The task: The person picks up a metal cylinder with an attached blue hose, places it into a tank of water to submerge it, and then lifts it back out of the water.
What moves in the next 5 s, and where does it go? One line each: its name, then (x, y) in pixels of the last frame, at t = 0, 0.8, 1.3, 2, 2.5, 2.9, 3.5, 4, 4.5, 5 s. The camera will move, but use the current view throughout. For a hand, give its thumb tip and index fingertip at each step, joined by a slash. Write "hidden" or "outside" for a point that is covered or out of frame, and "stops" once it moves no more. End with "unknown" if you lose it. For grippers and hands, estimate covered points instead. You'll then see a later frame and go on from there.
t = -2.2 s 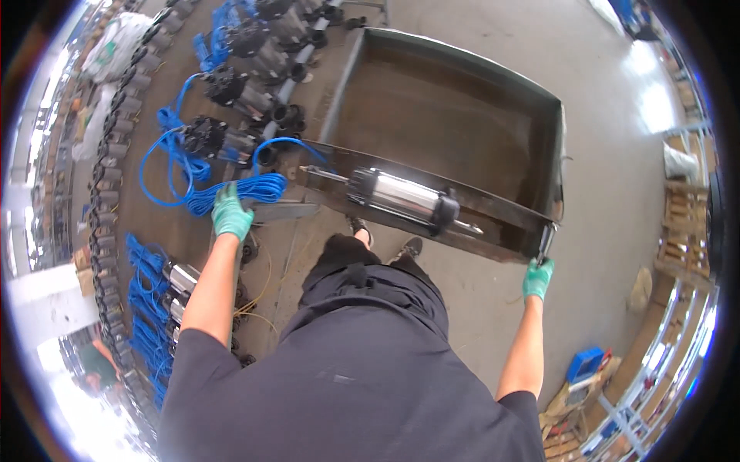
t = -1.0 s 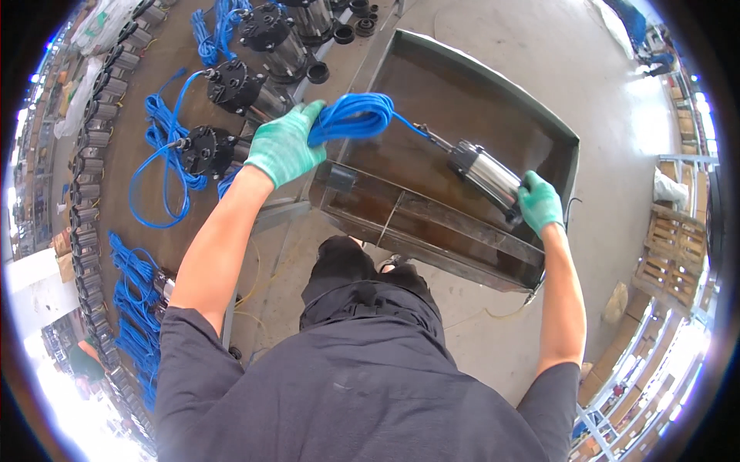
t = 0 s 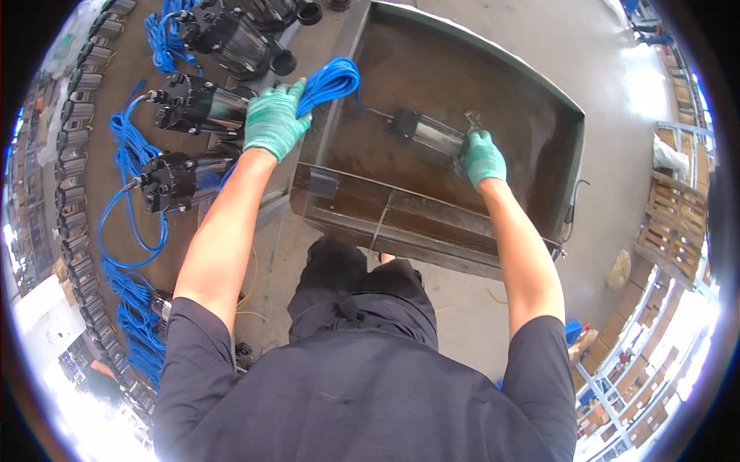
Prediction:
coiled blue cable bundle: (303, 102) (301, 96) (298, 108) (310, 102) (299, 120) stops
left hand: (304, 114)/(300, 77) (309, 107)/(298, 74) (306, 117)/(299, 68) (316, 105)/(324, 59) (373, 116)/(377, 100) (461, 137)/(455, 133) (453, 138)/(445, 131) (438, 144)/(430, 137) (433, 139)/(426, 132) (431, 141)/(424, 134)
right hand: (473, 150)/(471, 137) (470, 154)/(470, 139) (504, 177)/(508, 161) (533, 192)/(532, 192) (533, 190)/(530, 198) (530, 190)/(525, 198) (530, 189)/(523, 195) unknown

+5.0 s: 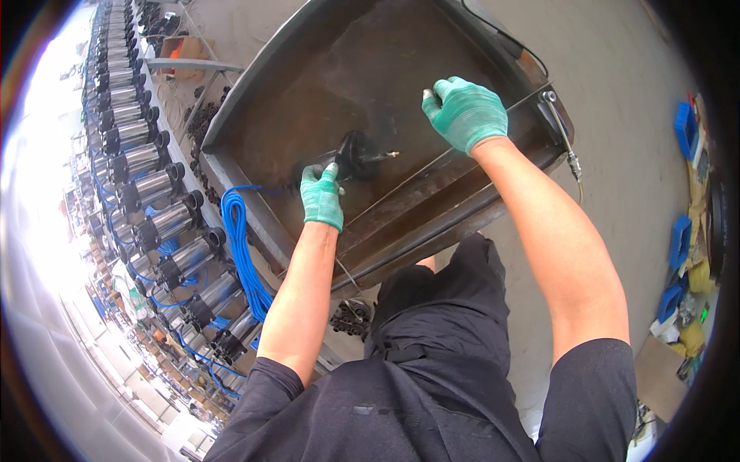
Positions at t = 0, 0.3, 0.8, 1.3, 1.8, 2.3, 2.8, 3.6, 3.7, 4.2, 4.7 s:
steel pump cylinder with black end caps: (335, 163) (325, 169) (295, 236) (364, 231) (380, 238) (394, 231) (402, 227) (396, 231) (398, 229) stops
metal T-handle plug rod: (293, 185) (293, 185) (293, 185) (293, 185) (293, 185) (340, 258) (347, 253) (341, 258) (343, 256) (339, 260) (338, 263)
metal T-handle air valve rod: (383, 156) (383, 156) (408, 176) (463, 176) (471, 191) (471, 189) (483, 194) (482, 198) (479, 201) (481, 188) (475, 187)
left hand: (332, 163)/(322, 166) (310, 177)/(301, 183) (337, 233)/(323, 233) (424, 249)/(406, 247) (432, 270)/(421, 258) (315, 287)/(312, 274) (315, 270)/(322, 269) (313, 278)/(316, 269) (312, 267)/(322, 267) (314, 271)/(322, 272) (312, 270)/(319, 273)
right hand: (430, 90)/(443, 97) (415, 111)/(426, 102) (399, 194)/(404, 184) (446, 196)/(448, 188) (460, 204)/(458, 199) (452, 194)/(465, 207) (466, 217)/(473, 210) (468, 193)/(466, 195) (472, 197)/(464, 195) (479, 206)/(465, 204) (460, 189)/(453, 186)

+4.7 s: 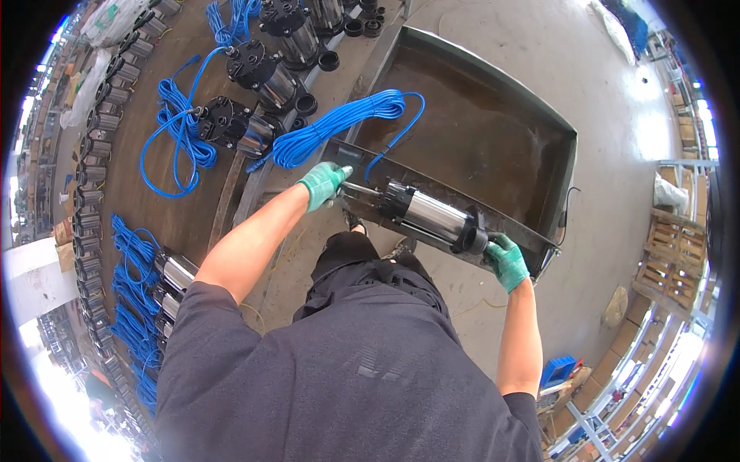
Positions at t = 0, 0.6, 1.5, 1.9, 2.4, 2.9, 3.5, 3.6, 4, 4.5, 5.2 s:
steel pump cylinder with black end caps: (435, 217) (435, 216) (425, 218) (428, 216) (477, 230) (483, 239) (506, 231) (513, 223) (421, 216) (202, 235) (189, 238)
coiled blue cable bundle: (335, 122) (335, 122) (349, 114) (338, 112) (245, 109) (274, 160) (296, 169) (286, 187) (122, 249) (88, 264) (137, 190)
metal T-handle plug rod: (357, 188) (335, 164) (336, 157) stops
metal T-handle air valve rod: (493, 246) (500, 242) (546, 267) (544, 265) (544, 265) (544, 265) hidden hidden hidden hidden hidden
left hand: (352, 171)/(347, 178) (319, 157)/(321, 163) (325, 137)/(320, 108) (321, 132)/(312, 109) (266, 173)/(265, 131) (318, 230)/(288, 174) (313, 267)/(269, 227) (294, 273)/(248, 240) (154, 281)/(129, 288) (81, 312)/(60, 315) (153, 200)/(151, 196)
right hand: (490, 239)/(485, 234) (503, 249)/(498, 233) (538, 268)/(545, 268) (470, 234)/(482, 220) (503, 251)/(508, 239) (493, 248)/(502, 239) (509, 236)/(513, 224) (513, 246)/(514, 231) (471, 242)/(458, 210) (226, 246)/(223, 242) (401, 211)/(402, 203)

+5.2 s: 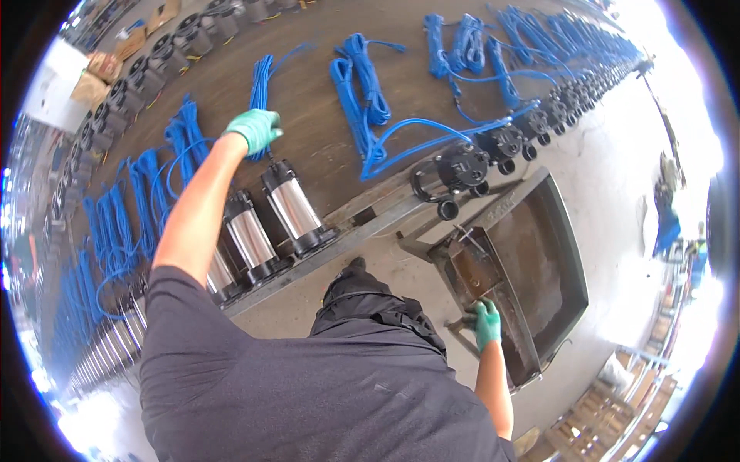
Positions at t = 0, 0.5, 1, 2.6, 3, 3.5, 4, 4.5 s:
steel pump cylinder with black end caps: (451, 173) (457, 170) (503, 286) (480, 293) (475, 286) (477, 288) (473, 284) (473, 284)
metal T-handle air valve rod: hidden hidden hidden (521, 385) (526, 371) (517, 352) (509, 345) (516, 354)
left hand: (279, 132)/(273, 125) (473, 144)/(471, 143) (537, 270)/(515, 284) (475, 298)/(475, 271) (470, 290)/(469, 262) (471, 291)/(472, 264) (468, 288)/(467, 252) (468, 288)/(466, 254)
right hand: (478, 303)/(476, 296) (462, 358)/(461, 353) (487, 344)/(487, 334) (506, 383)/(510, 386) (513, 370)/(513, 365) (508, 344)/(508, 339) (506, 338)/(499, 333) (514, 339)/(501, 349)

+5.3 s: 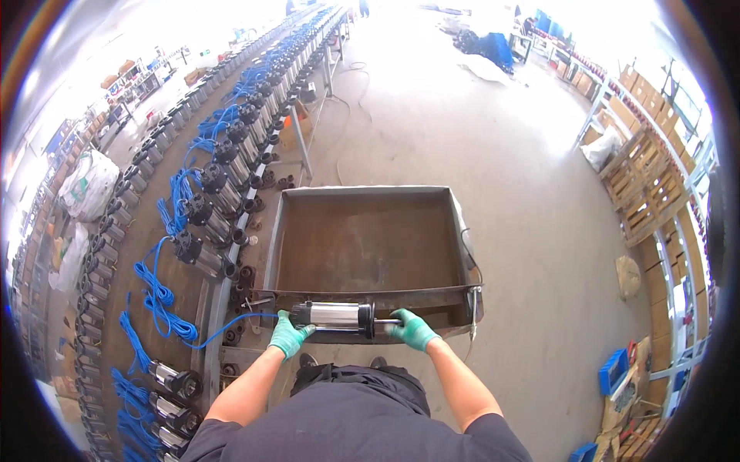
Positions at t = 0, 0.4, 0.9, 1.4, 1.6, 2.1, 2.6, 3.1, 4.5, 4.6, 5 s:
air inflator gun with thin hose: (474, 312) (474, 312) (474, 312) (474, 312) (474, 312) (478, 306) (433, 336) (415, 341) (484, 311) (484, 311) (476, 310)
left hand: (313, 328)/(293, 314) (313, 327)/(292, 312) (314, 326)/(295, 312) (310, 330)/(292, 313) (311, 326)/(291, 310) (310, 326)/(292, 314) (312, 326)/(293, 315) (313, 327)/(294, 316) (317, 328)/(293, 315) (319, 326)/(297, 316) (247, 297)/(245, 300)
right hand: (389, 323)/(392, 315) (389, 316)/(391, 311) (391, 310)/(395, 323) (391, 310)/(390, 327) (404, 305)/(405, 318) (473, 308)/(487, 307) (432, 309)/(430, 310) (418, 319)/(411, 317) (481, 289)/(489, 289) (483, 288)/(494, 286) (378, 283)/(385, 279)

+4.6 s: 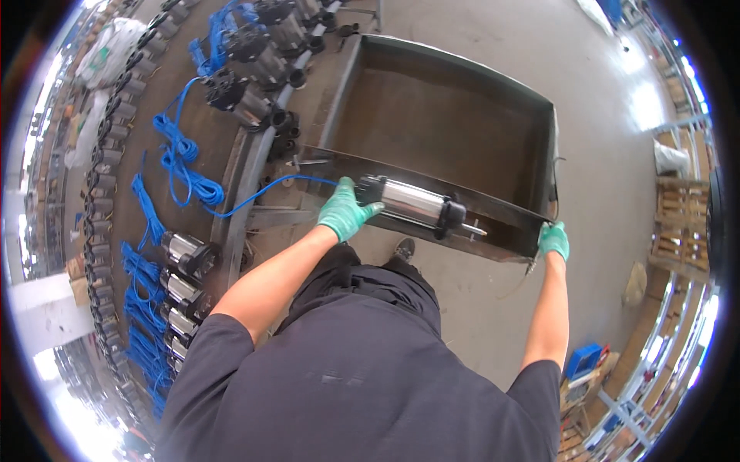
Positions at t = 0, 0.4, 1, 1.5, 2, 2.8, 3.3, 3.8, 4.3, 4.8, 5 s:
metal T-handle plug rod: (310, 163) (310, 163) (315, 172) (341, 184) (342, 186) (347, 187) (338, 185) stops
left hand: (378, 205)/(352, 185) (290, 151)/(286, 154) (301, 167)/(299, 168) (327, 174)/(330, 177) (330, 187)/(335, 170) (337, 185)/(339, 184) (338, 182)/(323, 187) (330, 184)/(330, 176) (328, 194)/(318, 189) (329, 188)/(330, 190) (327, 180)/(328, 172)
right hand: (548, 223)/(557, 226) (470, 180)/(476, 176) (453, 181)/(457, 181) (454, 180)/(457, 181) (453, 180)/(456, 180) (453, 181)/(457, 182) (446, 181)/(451, 182) stops

